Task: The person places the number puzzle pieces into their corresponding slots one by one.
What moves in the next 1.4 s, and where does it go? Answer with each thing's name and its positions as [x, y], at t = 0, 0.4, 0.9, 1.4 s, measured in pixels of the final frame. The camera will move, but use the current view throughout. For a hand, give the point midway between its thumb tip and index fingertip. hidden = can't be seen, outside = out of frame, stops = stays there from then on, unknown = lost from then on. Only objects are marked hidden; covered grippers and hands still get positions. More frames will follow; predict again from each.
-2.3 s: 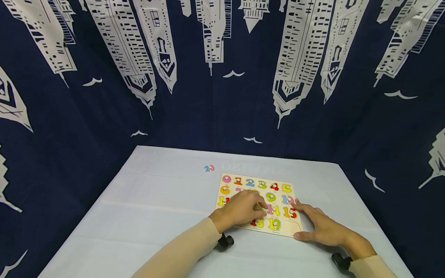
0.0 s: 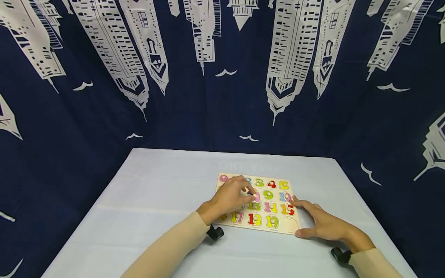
blue and pink number 20 puzzle piece: [253, 196] [283, 221] [292, 226] [291, 226]
left hand: [260, 197] [289, 219] [298, 225] [295, 223]

